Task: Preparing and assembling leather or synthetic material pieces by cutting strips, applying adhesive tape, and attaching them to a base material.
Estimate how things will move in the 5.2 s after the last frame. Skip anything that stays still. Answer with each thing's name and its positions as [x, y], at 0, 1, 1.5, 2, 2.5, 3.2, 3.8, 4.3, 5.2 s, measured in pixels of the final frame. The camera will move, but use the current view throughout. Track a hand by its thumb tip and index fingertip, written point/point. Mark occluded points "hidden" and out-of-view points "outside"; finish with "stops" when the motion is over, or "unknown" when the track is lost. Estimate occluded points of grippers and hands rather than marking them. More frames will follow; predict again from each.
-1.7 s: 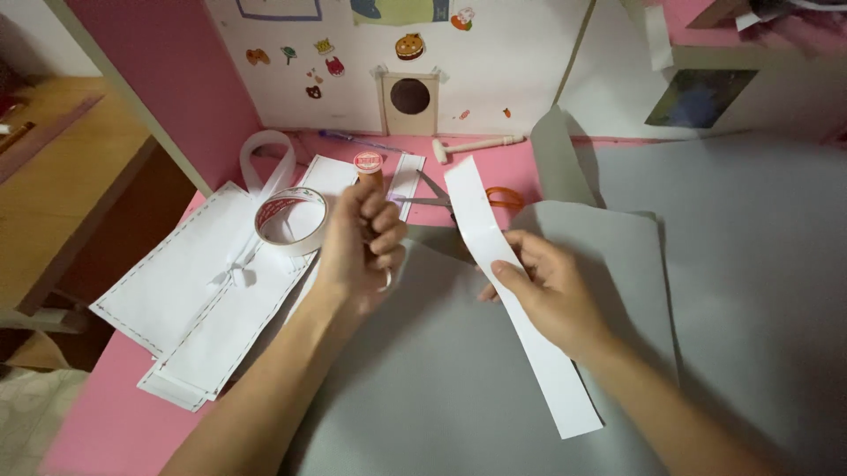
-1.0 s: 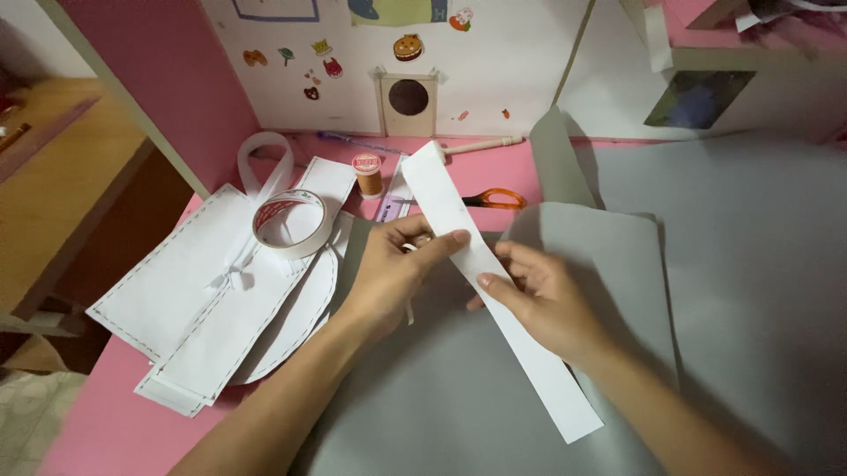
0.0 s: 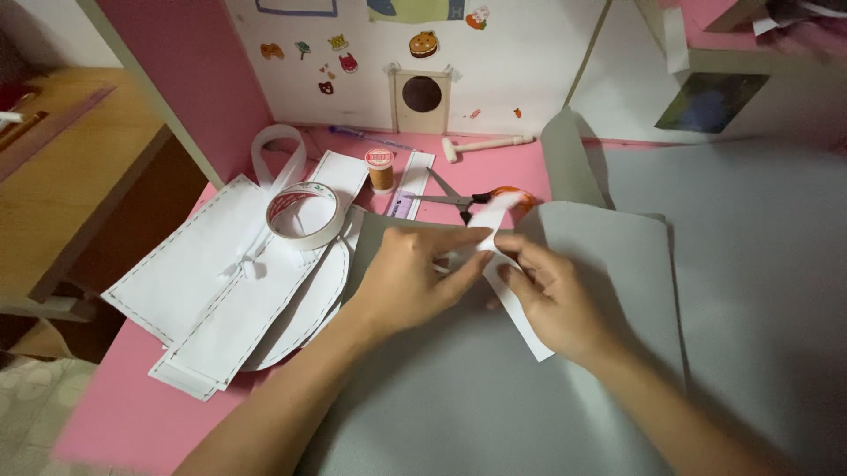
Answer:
long white paper pattern strip: [495, 251] [478, 236] [475, 237] [463, 232] [511, 227] [498, 187] [442, 164] [464, 160] [441, 174]
bunch of thin white tape backing strips: hidden hidden hidden [417, 187] [406, 243] [437, 255] [434, 261] [396, 237] [337, 199]
short white tape backing strip: hidden hidden hidden hidden [420, 290] [457, 326] stops
left hand: [485, 255]/[490, 232] [477, 270]/[479, 251] [474, 271]/[471, 263] [398, 181]/[421, 184] [427, 191]/[420, 214] [497, 257]/[490, 256] [488, 243]/[480, 218] [487, 270]/[496, 248] [309, 174]/[319, 180]
right hand: [503, 274]/[487, 248] [514, 275]/[485, 256] [518, 269]/[481, 253] [502, 270]/[490, 246] [509, 247]/[519, 228] [505, 249]/[507, 218] [513, 249]/[511, 239] [510, 264]/[498, 255] [552, 226]/[554, 226]

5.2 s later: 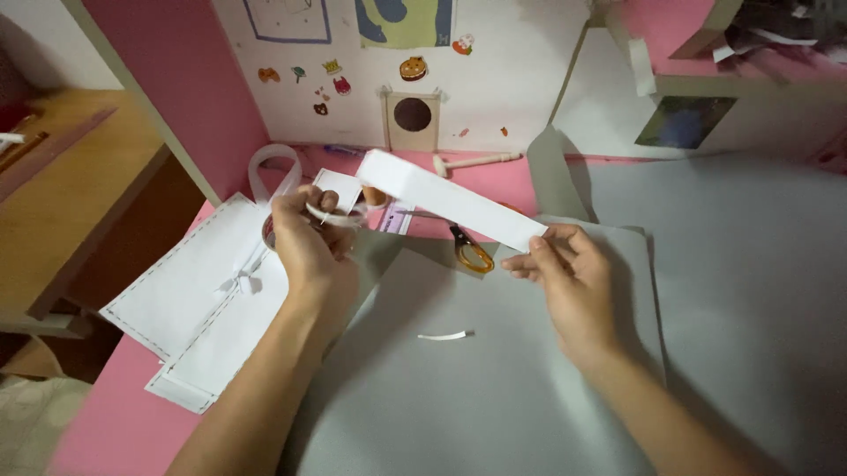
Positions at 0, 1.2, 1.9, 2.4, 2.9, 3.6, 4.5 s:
long white paper pattern strip: [430, 192] [464, 196] [418, 224] [417, 216] stops
bunch of thin white tape backing strips: [331, 217] [432, 267] [420, 291] [418, 291] [425, 292] [423, 283] [422, 280]
left hand: [304, 193]/[313, 199] [484, 254]/[488, 248] [493, 272]/[482, 275] [486, 265]/[474, 271] [513, 279]/[476, 275] [478, 252]/[468, 274] [486, 243]/[465, 281]
right hand: [536, 239]/[538, 240] [510, 253]/[505, 246] [487, 271]/[487, 263] [495, 258]/[480, 267] [488, 268]/[472, 284] [487, 264]/[479, 274] [495, 263]/[484, 269]

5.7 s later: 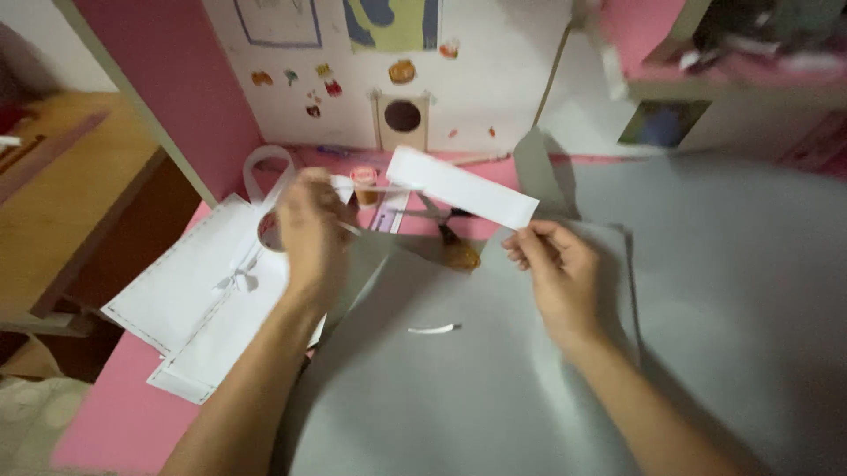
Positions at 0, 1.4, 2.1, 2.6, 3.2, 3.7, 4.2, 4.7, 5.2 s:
long white paper pattern strip: [437, 178] [550, 332] [535, 292] [529, 286] [505, 317] [296, 411] [246, 409] [244, 382] [240, 393]
large grey leather sheet: [556, 354] [556, 354] [556, 354] [556, 354] [556, 354] [571, 355] [584, 352] [602, 349] [592, 363]
bunch of thin white tape backing strips: [344, 198] [483, 154] [492, 156] [483, 165] stops
left hand: [312, 176]/[328, 195] [481, 162]/[481, 152] [488, 155]/[511, 137] [496, 118]/[485, 119] [431, 267]/[446, 307] [326, 344]/[327, 297] [298, 328]/[307, 293] [289, 313]/[317, 302] [305, 316]/[325, 295]
right hand: [522, 232]/[517, 233] [667, 215]/[643, 211] [623, 215]/[619, 206] [624, 213]/[618, 206] [623, 229]/[609, 227] [492, 369]/[494, 312] [521, 315]/[522, 270] [608, 256]/[636, 194] [488, 282]/[498, 240]

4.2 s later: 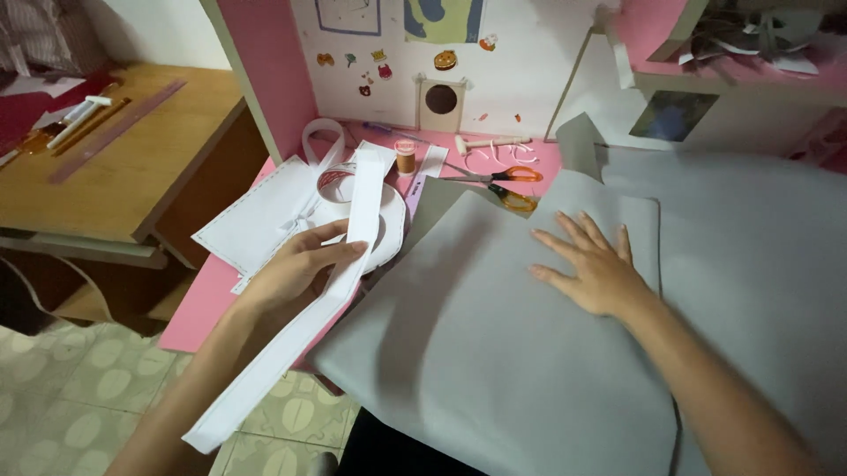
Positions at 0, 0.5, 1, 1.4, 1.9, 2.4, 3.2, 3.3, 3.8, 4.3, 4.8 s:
long white paper pattern strip: [320, 307] [321, 285] [315, 297] [308, 306] [347, 317] [302, 315] [469, 254] [458, 261] stops
large grey leather sheet: [582, 324] [599, 320] [588, 327] [615, 310] [639, 297] [616, 288] stops
orange-handled scissors: [487, 180] [487, 180] [487, 180] [487, 180] [487, 180] [532, 163] stops
left hand: [363, 249]/[368, 229] [359, 237]/[375, 235] [367, 244]/[379, 233] [378, 274]/[382, 258] [397, 310]/[369, 318] [344, 297]/[339, 267] [491, 244]/[471, 211] [468, 259]/[452, 214] [436, 283]/[410, 249] [438, 269]/[406, 245] [441, 264]/[408, 243]
right hand: [531, 267]/[535, 234] [606, 224]/[633, 175] [506, 240]/[516, 210] [549, 226]/[573, 193] [575, 222]/[585, 207] [546, 203]/[548, 211] [529, 190]/[533, 195] [527, 188]/[534, 196] [512, 196]/[524, 205] stops

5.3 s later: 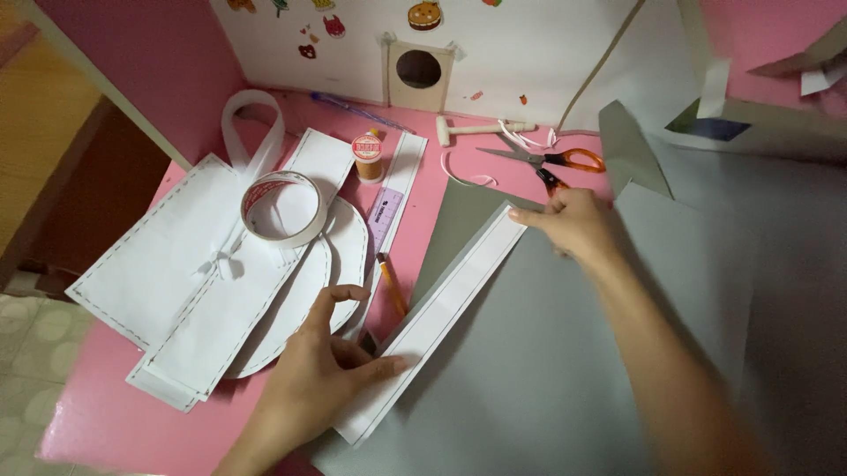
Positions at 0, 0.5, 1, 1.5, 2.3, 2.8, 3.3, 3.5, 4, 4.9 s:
left hand: [411, 361]/[371, 308] [414, 361]/[372, 305] [410, 351]/[370, 298] [404, 349]/[364, 290] [405, 368]/[366, 302] [404, 362]/[362, 303] [400, 359]/[368, 299] stops
right hand: [509, 216]/[563, 220] [535, 244]/[525, 222] [522, 218]/[536, 203] [541, 204]/[544, 206] [508, 217]/[519, 213] [512, 212]/[520, 215] [511, 208]/[521, 217] [508, 209]/[517, 216] [511, 209]/[545, 209] [474, 290]/[475, 238]

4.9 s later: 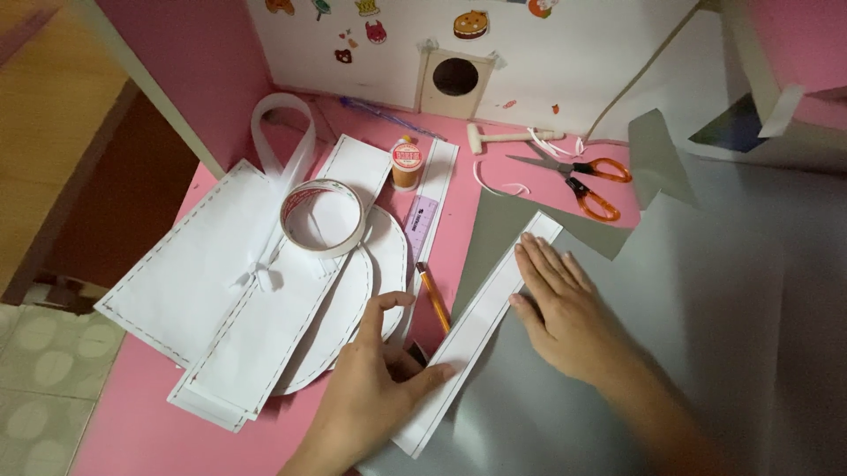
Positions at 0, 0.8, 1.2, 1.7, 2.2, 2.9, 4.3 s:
long white paper pattern strip: [479, 331] [480, 331] [480, 330] [477, 328] [480, 328] [476, 331] [518, 325]
left hand: [458, 370]/[416, 311] [457, 371]/[423, 306] [450, 383]/[418, 310] [392, 373]/[386, 338] [390, 363]/[402, 340] [385, 400]/[390, 340] [460, 428]/[435, 362]
right hand: [515, 300]/[515, 248] [489, 331]/[483, 297] [469, 419]/[449, 328] [467, 429]/[442, 345] [446, 457]/[437, 349] outside/[392, 429] [576, 313]/[574, 257]

